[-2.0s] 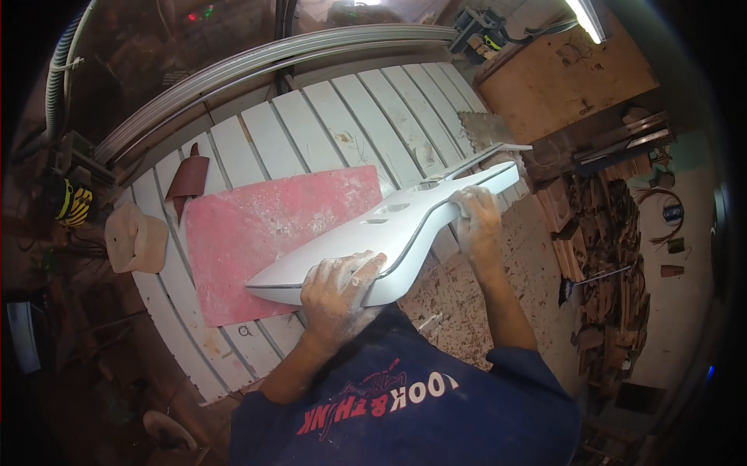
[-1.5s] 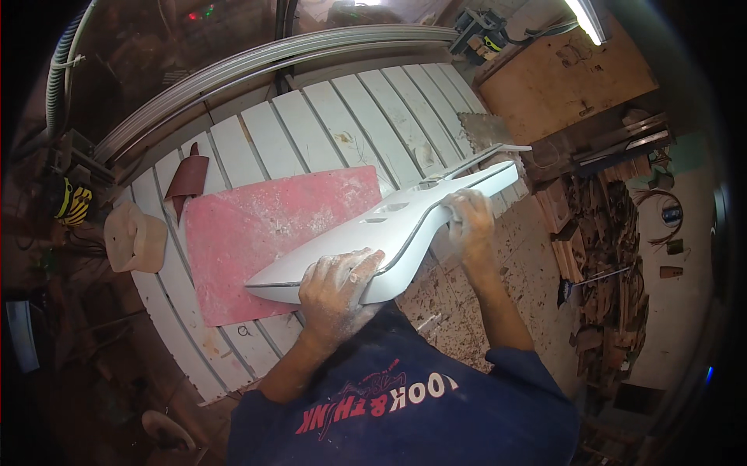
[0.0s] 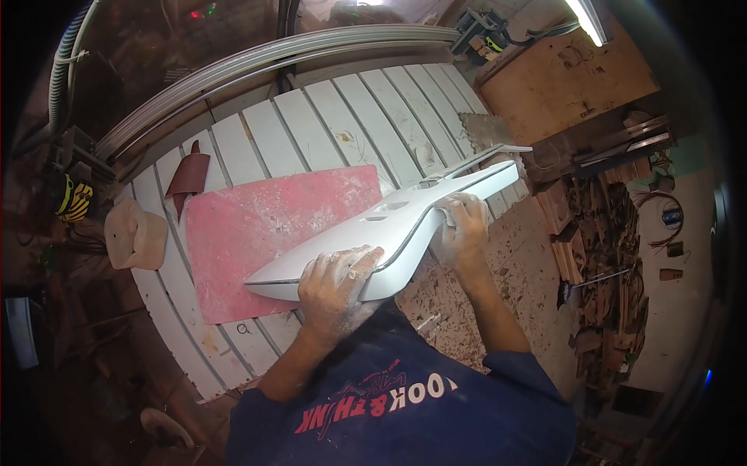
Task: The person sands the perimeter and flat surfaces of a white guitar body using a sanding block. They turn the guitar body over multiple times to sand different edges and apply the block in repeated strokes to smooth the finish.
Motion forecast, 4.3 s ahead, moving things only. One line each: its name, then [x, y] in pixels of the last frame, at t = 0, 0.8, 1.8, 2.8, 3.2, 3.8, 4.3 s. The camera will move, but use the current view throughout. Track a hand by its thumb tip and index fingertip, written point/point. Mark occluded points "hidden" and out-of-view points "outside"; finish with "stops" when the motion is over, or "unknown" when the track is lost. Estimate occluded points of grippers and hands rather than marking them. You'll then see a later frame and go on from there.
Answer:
white guitar body with neck: [379, 232] [378, 232] [379, 231] [393, 227] [394, 225] stops
left hand: [377, 290]/[374, 251] [378, 288]/[373, 251] [379, 289]/[372, 252] [381, 290]/[371, 253] [381, 285]/[362, 246] [376, 284]/[367, 244] [381, 281]/[360, 242]
right hand: [452, 205]/[447, 199] [451, 203]/[448, 198] [451, 204]/[450, 196] [452, 231]/[449, 226] [461, 225]/[454, 218] [444, 211]/[438, 202] [442, 209]/[432, 198]

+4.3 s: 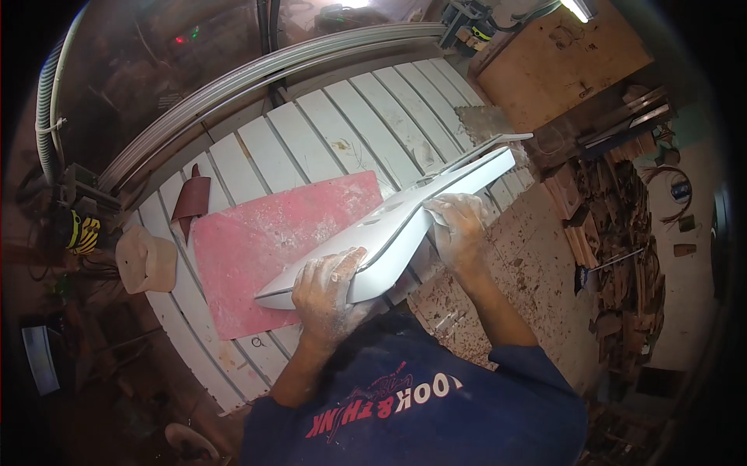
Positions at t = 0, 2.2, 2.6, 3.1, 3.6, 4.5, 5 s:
small white folded sandpaper: [439, 217] [498, 173] [488, 182] [501, 170] [468, 193] [466, 190] [494, 170]
right hand: [440, 211]/[429, 201] [484, 177]/[478, 166] [486, 185]/[479, 170] [497, 174]/[489, 159] [483, 183]/[475, 170] [479, 185]/[468, 170] [486, 176]/[475, 162]

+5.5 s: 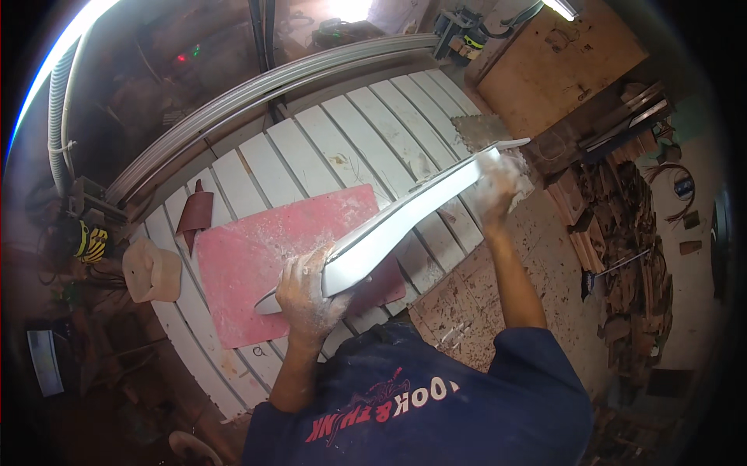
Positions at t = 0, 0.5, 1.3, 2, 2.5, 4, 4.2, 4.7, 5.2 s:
white guitar body with neck: [389, 230] [386, 226] [392, 217] [382, 206] [386, 201] [366, 212] [366, 212] [415, 189] [408, 201]
small white folded sandpaper: [487, 175] [505, 182] [476, 184] [437, 221] [452, 216] hidden hidden hidden hidden
left hand: [363, 281]/[326, 250] [362, 276]/[324, 246] [351, 270]/[314, 238] [322, 243]/[279, 214] [312, 228]/[279, 211] [435, 207]/[411, 174] [364, 225]/[332, 208] [328, 248]/[286, 241] [463, 191]/[455, 156]
right hand: [484, 177]/[476, 161] [509, 177]/[502, 161] [476, 178]/[478, 143] [446, 210]/[441, 211] [453, 210]/[451, 210] [466, 148]/[464, 137] [467, 148]/[463, 138] [469, 155]/[465, 144] [470, 154]/[465, 147]

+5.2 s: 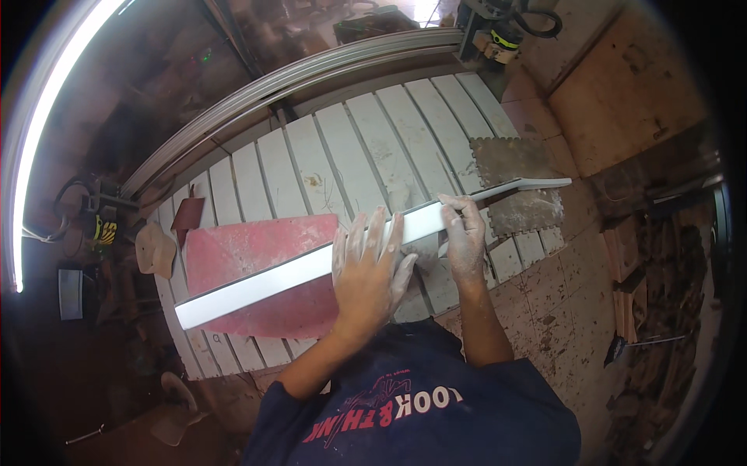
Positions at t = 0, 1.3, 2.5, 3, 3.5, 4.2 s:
white guitar body with neck: [327, 261] [324, 237] [319, 243] [323, 239] stops
thin flat sanding stick: hidden hidden hidden hidden [368, 252] [459, 198]
left hand: [406, 262]/[394, 217] [363, 237]/[350, 193] [338, 246]/[321, 211] [336, 248]/[320, 210] [332, 244]/[316, 207] [329, 251]/[316, 213]
right hand: [439, 210]/[438, 198] [419, 259]/[412, 252] [392, 236]/[399, 211] [371, 246]/[369, 231] [368, 258]/[361, 239] [451, 213]/[453, 190]

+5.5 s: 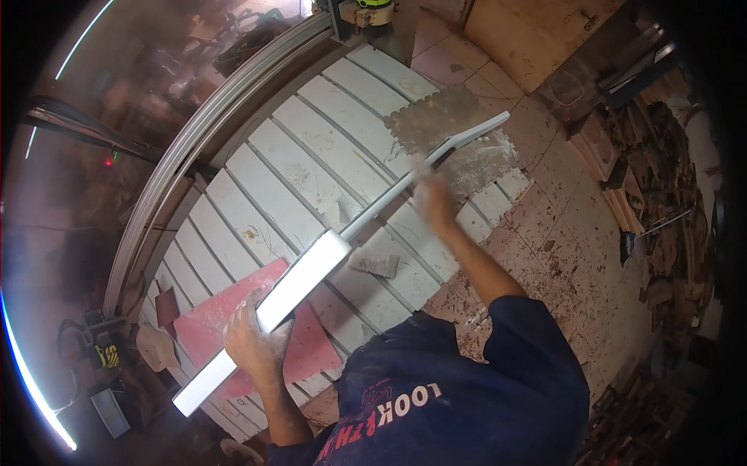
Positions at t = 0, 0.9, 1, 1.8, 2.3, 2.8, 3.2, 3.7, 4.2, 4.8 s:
white guitar body with neck: [275, 308] [276, 307] [277, 308] [279, 316] [271, 309] [283, 315] [289, 321] [282, 322] [273, 312] [267, 305]
thin flat sanding stick: [420, 170] [445, 150] [406, 183] [434, 155] [409, 180] [433, 159] [481, 130] [483, 132] [454, 146] [452, 144]
left hand: [281, 318]/[256, 294] [278, 318]/[255, 296] [277, 319]/[255, 297] [284, 319]/[259, 300] [280, 314]/[252, 294] [291, 317]/[259, 301] [299, 326]/[266, 306] [287, 324]/[261, 306] [278, 319]/[254, 303] [271, 312]/[243, 297]
right hand: [413, 197]/[401, 176] [438, 177]/[430, 152] [423, 191]/[409, 169] [438, 181]/[423, 160] [426, 190]/[412, 172] [440, 174]/[430, 156] [473, 148]/[469, 131] [485, 153]/[480, 135] [464, 157]/[461, 145] [464, 160]/[461, 136]

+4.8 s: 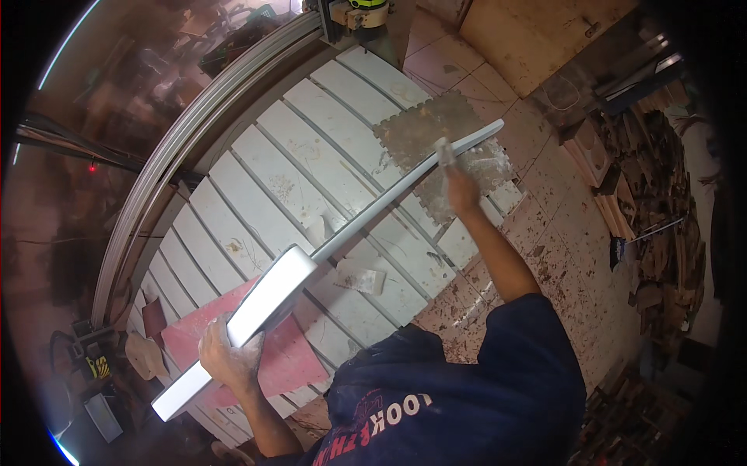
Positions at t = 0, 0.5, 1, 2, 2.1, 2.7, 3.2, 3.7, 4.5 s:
white guitar body with neck: [251, 324] [247, 322] [250, 325] [248, 355] [250, 349] [240, 378] [242, 363] [245, 366] [260, 347]
thin flat sanding stick: [445, 154] [443, 155] [473, 138] [292, 252] [293, 247] [294, 241] [296, 234] [289, 239] [293, 257]
left hand: [255, 331]/[227, 317] [251, 332]/[223, 315] [254, 335]/[228, 317] [249, 372]/[211, 363] [218, 387]/[186, 383] [208, 432]/[185, 413] [207, 416]/[195, 398] [237, 358]/[192, 419] [341, 341]/[284, 327]
right hand: [457, 171]/[454, 145] [452, 170]/[451, 145] [481, 157]/[478, 149] [322, 264]/[297, 250] [327, 256]/[302, 242] [324, 248]/[305, 236] [325, 243]/[305, 231] [323, 246]/[305, 234] [331, 268]/[311, 255]

